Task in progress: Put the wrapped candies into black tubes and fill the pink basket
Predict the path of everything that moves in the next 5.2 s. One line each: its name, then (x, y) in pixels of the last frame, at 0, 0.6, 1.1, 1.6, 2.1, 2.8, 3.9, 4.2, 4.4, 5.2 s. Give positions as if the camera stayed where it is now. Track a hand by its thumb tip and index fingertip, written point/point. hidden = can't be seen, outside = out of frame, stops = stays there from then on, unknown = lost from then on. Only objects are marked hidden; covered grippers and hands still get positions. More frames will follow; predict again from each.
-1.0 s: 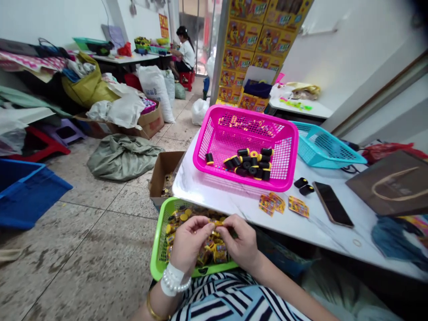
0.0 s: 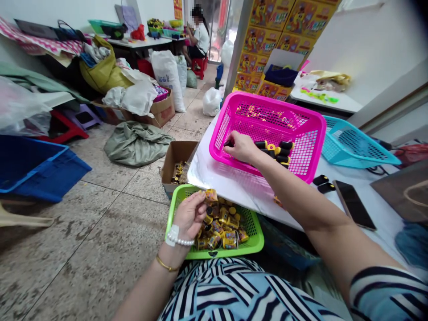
yellow printed sleeve wrapper: (210, 194) (224, 199) (222, 203) (222, 215) (226, 216) (226, 219) (229, 224) (229, 227) stops
black tube with yellow cap: (227, 143) (237, 198) (233, 203) (235, 216) (234, 216) (230, 219) (233, 227) (232, 231) stops
left hand: (208, 195)/(206, 197) (223, 198)/(221, 199) (222, 199)/(219, 204) (235, 219)/(233, 214) (235, 214)/(234, 210) (233, 215)/(232, 215) (232, 224)/(230, 228) (231, 220)/(231, 232) (233, 220)/(232, 232) (231, 217)/(230, 235)
right hand: (226, 148)/(227, 142) (237, 202)/(231, 188) (231, 210)/(227, 199) (232, 227)/(230, 206) (240, 222)/(237, 210) (235, 225)/(234, 216) (238, 230)/(235, 223) (236, 235)/(234, 229) stops

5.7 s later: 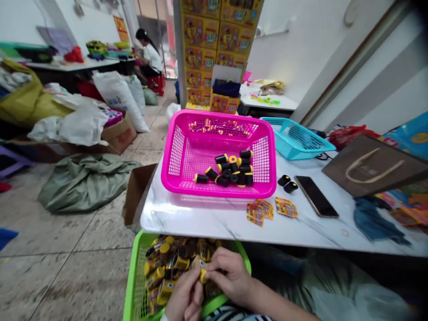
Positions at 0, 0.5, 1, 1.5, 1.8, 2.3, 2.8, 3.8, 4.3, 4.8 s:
yellow printed sleeve wrapper: (201, 270) (196, 290) hidden hidden hidden hidden hidden hidden hidden hidden
black tube with yellow cap: (203, 275) (196, 292) hidden hidden hidden hidden hidden hidden hidden hidden
yellow printed sleeve wrapper: (255, 215) (255, 215) (256, 213) (217, 257) (209, 262) (211, 260) (196, 265) (180, 262) (189, 260) (185, 269)
black tube with yellow cap: (201, 178) (201, 178) (201, 178) (201, 178) (201, 178) (201, 178) (201, 178) (201, 236) (200, 257) (196, 266)
left hand: (198, 263)/(198, 302) (195, 271)/(184, 257) (220, 251)/(217, 245) (217, 251)/(216, 260) (205, 255)/(208, 261) (194, 274)/(203, 275) (195, 269)/(196, 273) (176, 266)/(176, 265) (184, 257)/(183, 264) (182, 259)/(182, 269)
right hand: (207, 276)/(204, 278) (257, 190)/(257, 193) (258, 212)/(256, 215) (230, 254)/(226, 234) (213, 263)/(217, 271) (217, 257)/(222, 271) (203, 272)/(203, 281) (203, 240)/(197, 219) (205, 262)/(206, 247) (201, 277)/(199, 259)

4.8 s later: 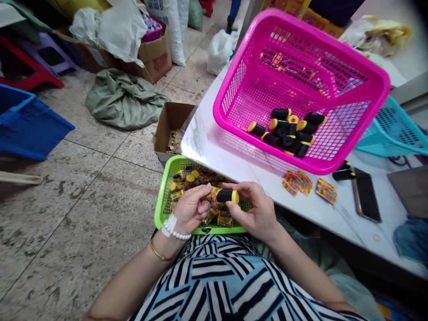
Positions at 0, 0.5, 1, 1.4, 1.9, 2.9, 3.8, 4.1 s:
yellow printed sleeve wrapper: (213, 193) (215, 193) (220, 194) (221, 211) (222, 207) (229, 204) (214, 196) hidden
black tube with yellow cap: (227, 195) (229, 195) (232, 196) (229, 213) (227, 209) (231, 205) (213, 197) hidden
left hand: (214, 185)/(209, 193) (217, 187)/(211, 194) (215, 190)/(215, 192) (226, 214)/(226, 204) (229, 209)/(228, 204) (234, 210)/(235, 199) (220, 197)/(212, 186) (230, 202)/(226, 197)
right hand: (229, 204)/(233, 191) (230, 202)/(237, 190) (233, 206)/(239, 192) (231, 223)/(235, 206) (231, 220)/(232, 206) (235, 207)/(234, 204) (269, 193)/(266, 186) (292, 176)/(290, 178)

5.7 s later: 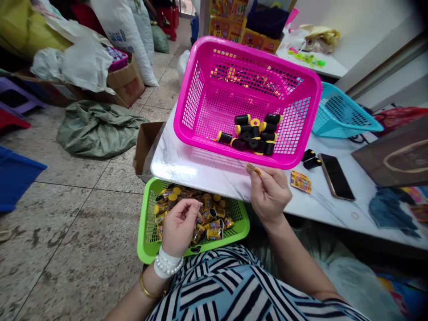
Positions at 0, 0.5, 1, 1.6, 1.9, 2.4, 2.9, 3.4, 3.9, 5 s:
yellow printed sleeve wrapper: (253, 169) (227, 179) (239, 176) (215, 201) (203, 208) (200, 207) (205, 201) (203, 210) stops
black tube with yellow cap: hidden hidden (236, 144) (236, 144) (236, 144) (236, 144) (237, 142) (232, 208) (220, 208) (219, 211)
yellow printed sleeve wrapper: (255, 171) (229, 184) (233, 183) stops
left hand: (199, 204)/(201, 206) (202, 199)/(203, 202) (198, 200)/(201, 203) (204, 210)/(208, 207) (200, 211)/(198, 212) (200, 207)/(200, 209) (204, 201)/(204, 199) (201, 208)/(200, 210) (202, 212)/(203, 212) (203, 205)/(204, 210)
right hand: (252, 176)/(248, 170) (231, 178)/(231, 181) (240, 179)/(239, 186) (220, 206)/(225, 222) (212, 214)/(211, 217) (245, 148)/(243, 151) (239, 150)/(233, 145) (235, 220)/(225, 195) (222, 215)/(224, 200) (216, 221)/(220, 208)

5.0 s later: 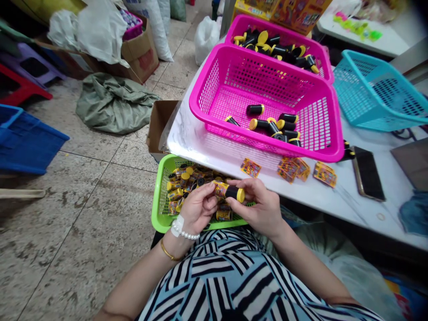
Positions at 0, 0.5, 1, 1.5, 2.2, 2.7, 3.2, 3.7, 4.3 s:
yellow printed sleeve wrapper: (220, 189) (211, 205) (218, 205) (214, 203) (212, 206) (214, 206) (217, 209) (219, 207) (218, 211)
black tube with yellow cap: (233, 193) (222, 205) (223, 206) (218, 204) (216, 207) (217, 207) (221, 213) (222, 209) (219, 214)
left hand: (218, 185)/(217, 190) (223, 205)/(220, 198) (218, 203)/(220, 203) (219, 201)/(221, 199) (217, 208)/(215, 206) (214, 202)/(215, 209) (219, 204)/(217, 212) (220, 198)/(221, 208) (221, 200)/(222, 209)
right hand: (230, 201)/(236, 189) (227, 214)/(223, 196) (232, 214)/(225, 202) (225, 213)/(224, 201) (220, 216)/(220, 201) (221, 214)/(217, 199) (227, 215)/(225, 208) (227, 209)/(225, 203) (222, 216)/(221, 214)

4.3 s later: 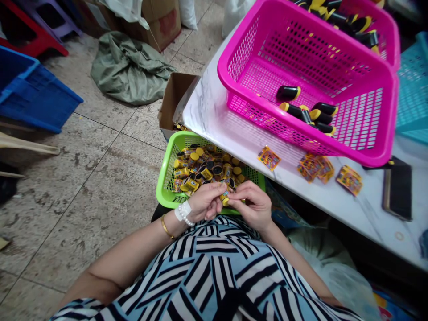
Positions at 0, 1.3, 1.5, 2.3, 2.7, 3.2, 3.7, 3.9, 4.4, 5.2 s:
yellow printed sleeve wrapper: (225, 194) (228, 186) (230, 187) (232, 189) (236, 180) (237, 190) (233, 194) (232, 193) (219, 193) hidden
black tube with yellow cap: (225, 198) (232, 187) (233, 187) (235, 190) (237, 182) (239, 194) (233, 196) (233, 195) (220, 193) hidden
left hand: (230, 184)/(229, 194) (233, 187)/(231, 182) (234, 196)/(235, 188) (235, 198)/(239, 186) (236, 177)/(234, 179) (239, 186)/(230, 191) (233, 184)/(234, 192) (230, 184)/(231, 189) (224, 173)/(214, 161) (265, 174)/(253, 166)
right hand: (229, 200)/(228, 198) (234, 197)/(239, 183) (236, 197)/(238, 187) (238, 200)/(239, 194) (244, 187)/(242, 183) (245, 201)/(243, 190) (238, 203)/(235, 200) (240, 201)/(241, 193) (276, 177)/(279, 163) (268, 164)/(269, 165)

